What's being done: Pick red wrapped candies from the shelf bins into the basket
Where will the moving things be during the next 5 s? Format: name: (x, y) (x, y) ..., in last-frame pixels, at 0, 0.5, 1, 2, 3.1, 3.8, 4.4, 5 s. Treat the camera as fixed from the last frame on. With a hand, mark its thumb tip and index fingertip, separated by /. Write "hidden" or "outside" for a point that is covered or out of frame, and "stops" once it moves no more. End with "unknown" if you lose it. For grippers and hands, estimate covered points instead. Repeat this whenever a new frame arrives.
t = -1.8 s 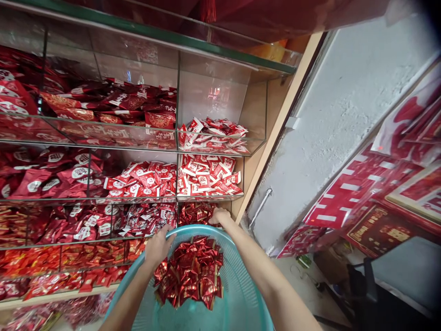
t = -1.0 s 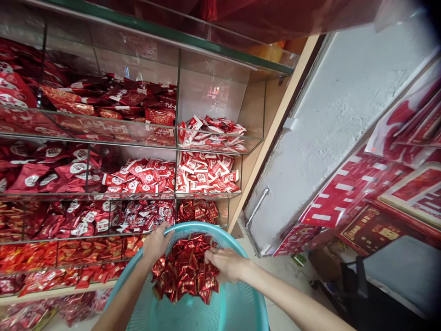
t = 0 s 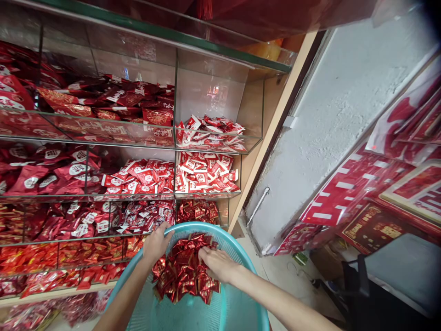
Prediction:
red foil-wrapped candy: hidden hidden hidden (209, 211) (210, 261) (209, 260) hidden hidden
right hand: (211, 273)/(201, 262) (208, 216)/(208, 216) (208, 226)/(204, 219) (207, 216)/(208, 212) (206, 253)/(215, 258) (204, 257)/(212, 256) (209, 213)/(210, 209) (208, 225)/(206, 212)

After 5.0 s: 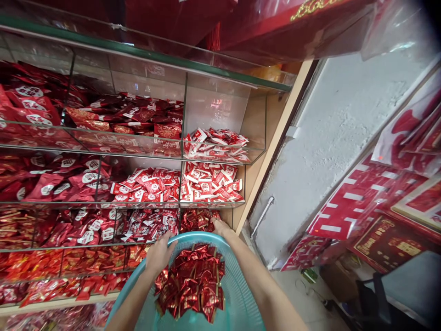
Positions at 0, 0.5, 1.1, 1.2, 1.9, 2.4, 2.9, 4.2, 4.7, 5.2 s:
red foil-wrapped candy: hidden (213, 221) (203, 229) (194, 241) (161, 277) hidden hidden hidden hidden hidden
red foil-wrapped candy: hidden hidden hidden hidden hidden hidden hidden (190, 218) (194, 226) (168, 280)
right hand: (212, 235)/(210, 222) (213, 229)/(211, 217) (203, 237)/(202, 220) (193, 246)/(191, 230) (164, 289)/(157, 277) (169, 269)/(168, 262) (205, 221)/(202, 219) (192, 220)/(189, 217) (196, 226)/(198, 220) (166, 270)/(170, 274)

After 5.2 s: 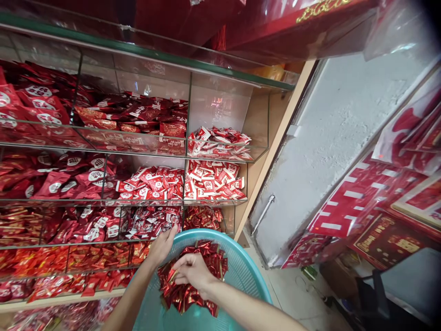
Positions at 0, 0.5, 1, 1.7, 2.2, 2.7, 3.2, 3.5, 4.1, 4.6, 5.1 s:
red foil-wrapped candy: hidden hidden hidden hidden hidden (192, 218) (179, 251) (182, 253) hidden hidden hidden
left hand: (177, 229)/(179, 235) (178, 227)/(180, 236) (179, 227)/(180, 236) (179, 229)/(180, 237) (179, 231)/(180, 236) (176, 255)/(179, 232) (174, 254)/(178, 232) (174, 255)/(176, 232) (174, 253)/(178, 233) (180, 245)/(182, 237) (185, 243)/(183, 245)
right hand: (171, 265)/(175, 268) (176, 262)/(175, 265) (169, 289)/(173, 280) (165, 290)/(169, 279) (195, 222)/(195, 220) (191, 224)/(196, 217) (181, 257)/(181, 252) (184, 251)/(184, 248) (193, 227)/(197, 221) (203, 207)/(202, 208) (191, 229)/(192, 230)

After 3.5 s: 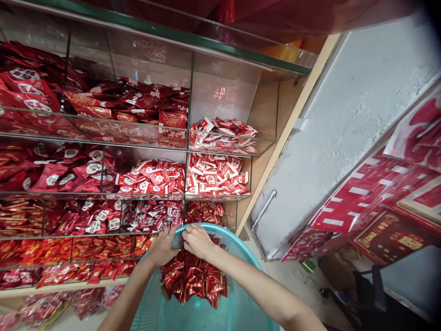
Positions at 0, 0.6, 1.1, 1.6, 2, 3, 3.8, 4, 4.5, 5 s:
red foil-wrapped candy: hidden hidden hidden (184, 226) (184, 228) (179, 240) hidden hidden hidden hidden
left hand: (175, 248)/(178, 226) (175, 247)/(179, 227) (181, 239)/(183, 231) (186, 237)/(184, 239) (185, 239)/(187, 238) (183, 242)/(181, 240) (184, 251)/(178, 246) (183, 247)/(177, 244) (186, 254)/(184, 242) (184, 260)/(182, 244)
right hand: (185, 245)/(185, 242) (194, 221)/(198, 215) (205, 201)/(204, 202) (192, 224)/(194, 225) (193, 224)/(192, 226) (182, 241)/(180, 238) (204, 212)/(205, 210) stops

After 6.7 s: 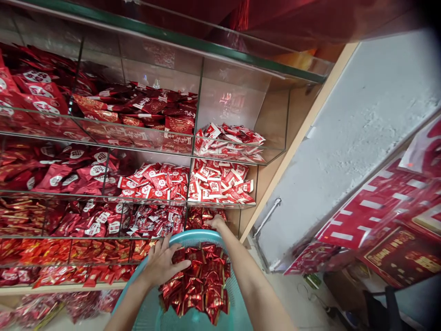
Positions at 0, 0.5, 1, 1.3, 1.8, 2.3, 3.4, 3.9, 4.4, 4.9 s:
red foil-wrapped candy: hidden hidden hidden (215, 215) (194, 231) (186, 244) hidden hidden hidden hidden
red foil-wrapped candy: hidden hidden hidden hidden hidden hidden hidden hidden (212, 219) (189, 245)
left hand: (188, 262)/(183, 249) (188, 261)/(182, 248) (188, 261)/(182, 248) (188, 260)/(182, 247) (185, 251)/(181, 241) (177, 252)/(180, 240) (181, 253)/(181, 242) (180, 253)/(181, 243) (179, 246)/(179, 245) (180, 242)/(178, 246)

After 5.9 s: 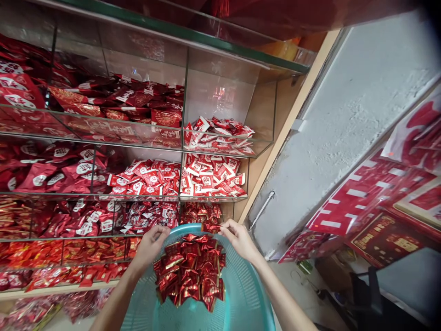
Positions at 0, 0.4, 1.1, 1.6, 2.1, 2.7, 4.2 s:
red foil-wrapped candy: (212, 227) (181, 232) (175, 238) hidden hidden hidden hidden
right hand: (220, 228)/(220, 233) (187, 230)/(186, 233) (184, 233)/(182, 236) (177, 253)/(178, 255) (165, 257)/(168, 255) (182, 223)/(185, 223) (218, 256)/(206, 243)

